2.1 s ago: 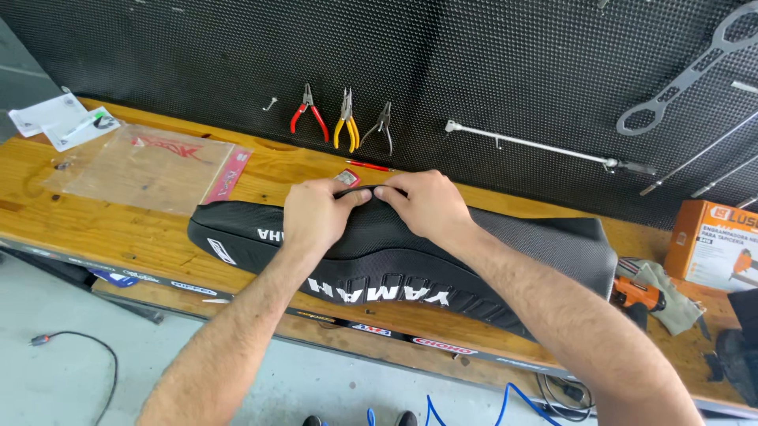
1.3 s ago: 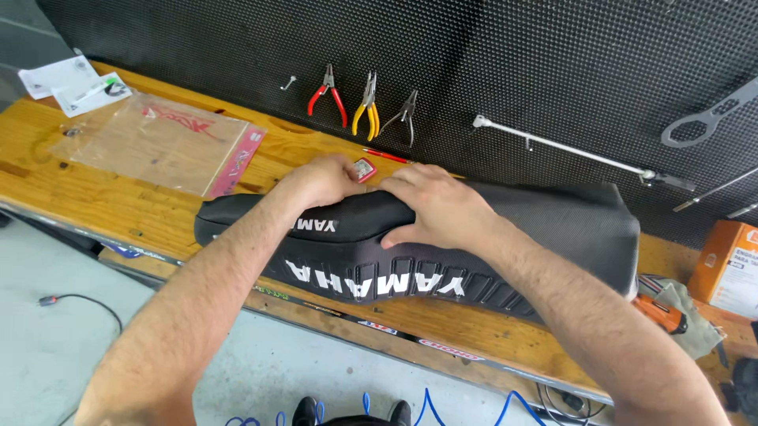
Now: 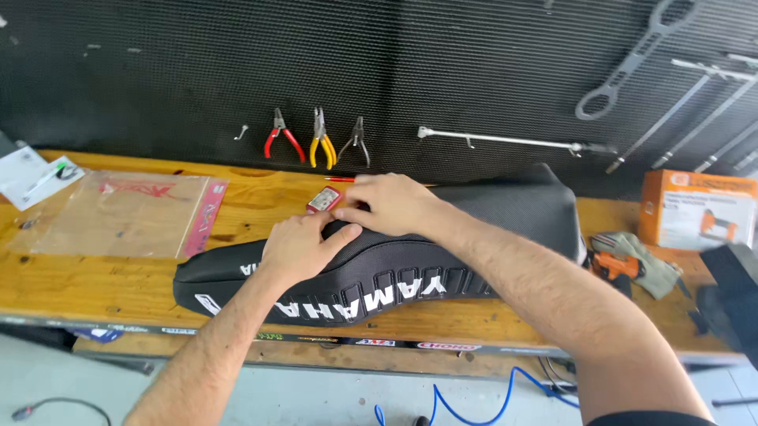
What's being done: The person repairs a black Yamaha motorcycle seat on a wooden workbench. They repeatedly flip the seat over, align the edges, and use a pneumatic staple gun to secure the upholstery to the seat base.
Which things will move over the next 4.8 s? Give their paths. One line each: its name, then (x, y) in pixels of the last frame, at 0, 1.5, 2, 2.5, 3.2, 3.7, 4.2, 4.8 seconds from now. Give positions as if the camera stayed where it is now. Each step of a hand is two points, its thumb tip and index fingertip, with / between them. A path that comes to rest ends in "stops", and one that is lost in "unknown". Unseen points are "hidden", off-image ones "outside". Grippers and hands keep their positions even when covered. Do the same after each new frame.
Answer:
black Yamaha motorcycle seat: (385, 254) (371, 299) (360, 307) (349, 312) (351, 332) (352, 332) (348, 331) (341, 308)
orange pneumatic staple gun: (616, 267) (607, 284) (674, 349) outside outside (294, 420) (299, 423) (596, 421)
left hand: (357, 226)/(335, 232) (371, 388)/(363, 382) (367, 390)/(363, 389) (367, 389)/(351, 405) (368, 402)/(367, 405) (369, 399)/(370, 403) (360, 401)/(361, 405) (364, 390)/(356, 383)
right hand: (338, 214)/(353, 210) (598, 296)/(632, 310) (663, 347)/(668, 346) outside outside (336, 425)/outside (338, 424)/outside (641, 414)/(618, 410)

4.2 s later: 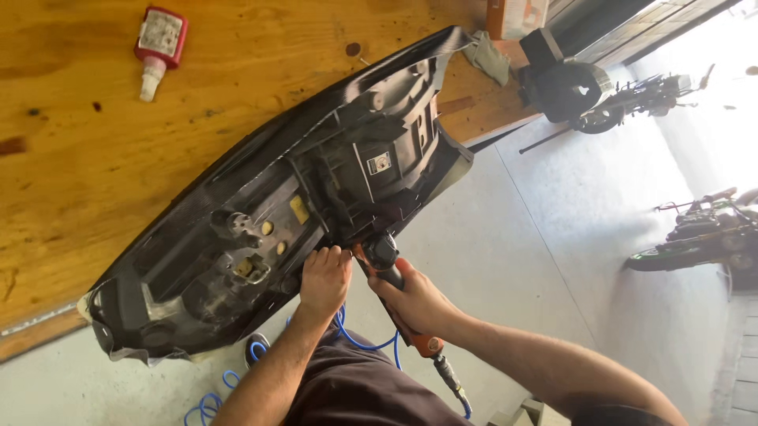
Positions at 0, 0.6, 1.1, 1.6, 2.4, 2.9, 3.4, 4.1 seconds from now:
black Yamaha motorcycle seat: (296, 204) (309, 177) (338, 152) (344, 151) (380, 128) (345, 51) (360, 158) (410, 171)
orange pneumatic staple gun: (397, 290) (551, 175) (500, 99) (470, 91) stops
left hand: (345, 257)/(345, 260) (371, 242)/(361, 240) (374, 230)/(367, 229) (379, 226)/(360, 229) (386, 177)/(356, 189) (301, 281)/(311, 281) (355, 236)/(380, 215) (435, 143)/(409, 106)
right hand: (374, 278)/(389, 287) (567, 159)/(544, 165) (515, 71)/(500, 87) (481, 70)/(479, 98) (412, 207)/(397, 216) (476, 176)/(422, 128) (459, 125)/(431, 68) (441, 85)/(421, 71)

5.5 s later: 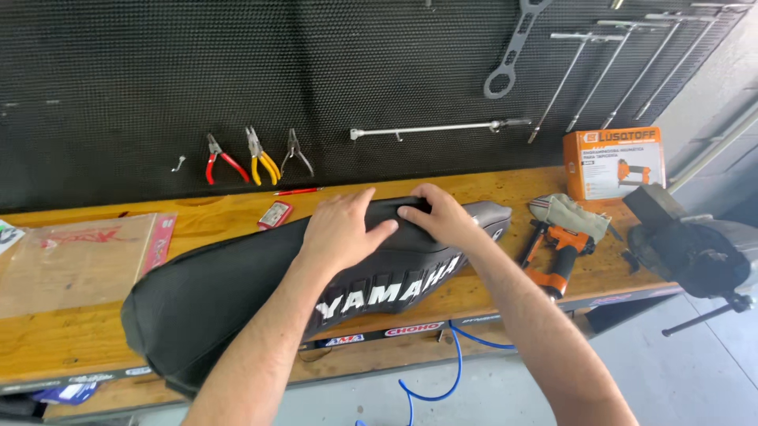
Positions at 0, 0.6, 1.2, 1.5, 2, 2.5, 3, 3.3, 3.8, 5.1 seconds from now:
black Yamaha motorcycle seat: (314, 284) (319, 281) (318, 282) (321, 281) (324, 273) (326, 265) (328, 253) (327, 252) (318, 252) (310, 248)
left hand: (398, 222)/(373, 192) (400, 208)/(389, 211) (402, 222)/(388, 218) (415, 227)/(389, 223) (400, 221)/(390, 215) (389, 197)/(380, 190) (387, 192)/(377, 189) (383, 190)/(377, 186) (374, 183)/(368, 175) (362, 140)/(356, 153)
right hand: (402, 211)/(411, 203) (404, 216)/(406, 219) (405, 240)/(403, 222) (403, 234)/(407, 228) (400, 214)/(410, 218) (389, 191)/(403, 197) (390, 197)/(401, 202) (390, 190)/(396, 193) (382, 182)/(394, 172) (367, 190)/(381, 193)

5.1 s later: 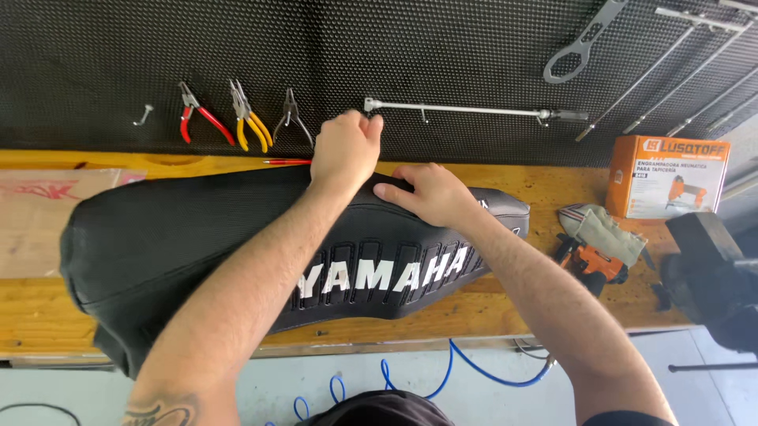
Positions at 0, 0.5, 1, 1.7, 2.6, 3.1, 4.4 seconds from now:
black Yamaha motorcycle seat: (296, 254) (289, 279) (290, 277) (278, 237) (343, 301) (346, 305) (339, 307)
left hand: (378, 121)/(368, 134) (363, 340)/(359, 368) (321, 322)/(316, 301) (135, 324)/(208, 309) (256, 319)/(276, 323) (265, 314)/(280, 324) (251, 337)/(264, 338)
right hand: (377, 191)/(393, 190) (380, 214)/(403, 215) (388, 214)/(404, 221) (433, 264)/(420, 277) (429, 320)/(411, 334) (428, 318)/(410, 334) (432, 340)/(403, 341)

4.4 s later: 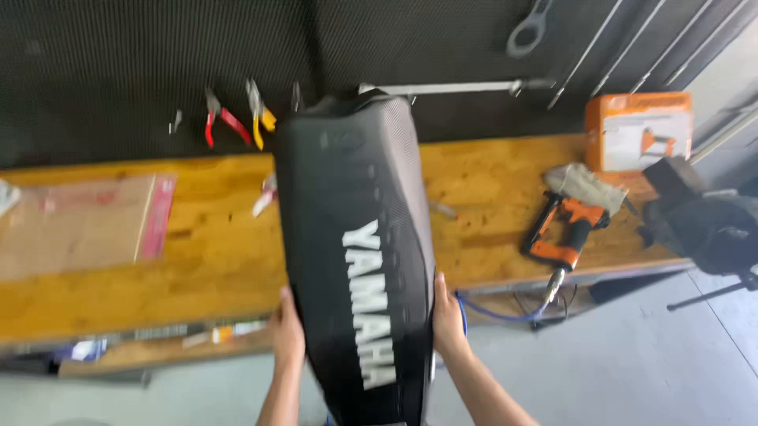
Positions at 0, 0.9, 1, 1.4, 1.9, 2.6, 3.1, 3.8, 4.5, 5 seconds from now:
black Yamaha motorcycle seat: (358, 260) (351, 220) (357, 225) (368, 234) (366, 235) (363, 237) (357, 235) (332, 239) stops
orange pneumatic staple gun: (568, 230) (568, 230) (568, 230) (568, 230) (568, 230) (568, 230) (575, 223) (443, 323) (424, 304) (420, 299)
left hand: (285, 291)/(295, 298) (356, 291)/(364, 280) (373, 294)/(383, 283) (388, 299)/(394, 293) (387, 301)/(385, 293) (374, 302)/(392, 295) (369, 304)/(390, 296) (374, 318)/(387, 302) (377, 317)/(389, 304) (374, 323)/(388, 310)
right hand: (441, 277)/(416, 285) (384, 271)/(411, 261) (389, 283)/(399, 282) (389, 288)/(400, 292) (385, 296)/(400, 290) (612, 219)/(630, 229) (577, 226)/(583, 239) (433, 339)/(445, 356) (415, 308)/(429, 327) (411, 308)/(420, 325)

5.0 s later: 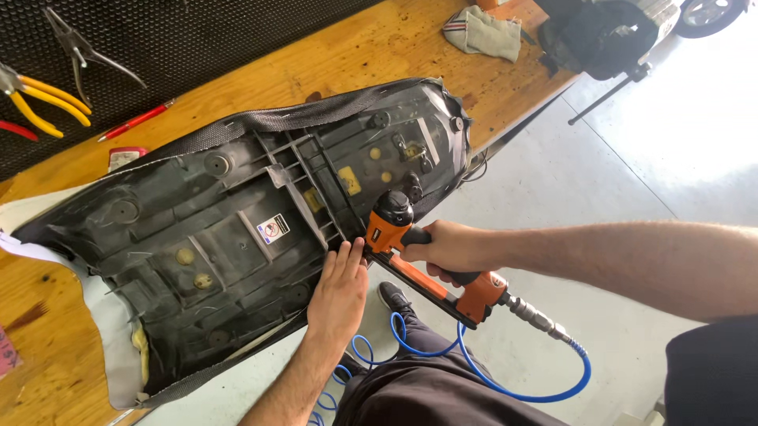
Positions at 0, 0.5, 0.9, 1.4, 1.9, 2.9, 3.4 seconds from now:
black Yamaha motorcycle seat: (255, 227) (255, 232) (255, 228) (276, 205) (287, 198) (325, 194) (331, 184)
orange pneumatic staple gun: (429, 258) (426, 255) (436, 255) (569, 136) (502, 91) (477, 72) (477, 72)
left hand: (354, 281)/(360, 261) (358, 276)/(362, 262) (360, 273)/(360, 258) (359, 269)/(366, 250) (334, 269)/(314, 261) (346, 288)/(331, 281) (342, 280)/(312, 285)
right hand: (402, 258)/(418, 269) (397, 253)/(410, 260) (399, 258)/(417, 263) (578, 101)/(575, 134) (506, 57)/(497, 88) unknown

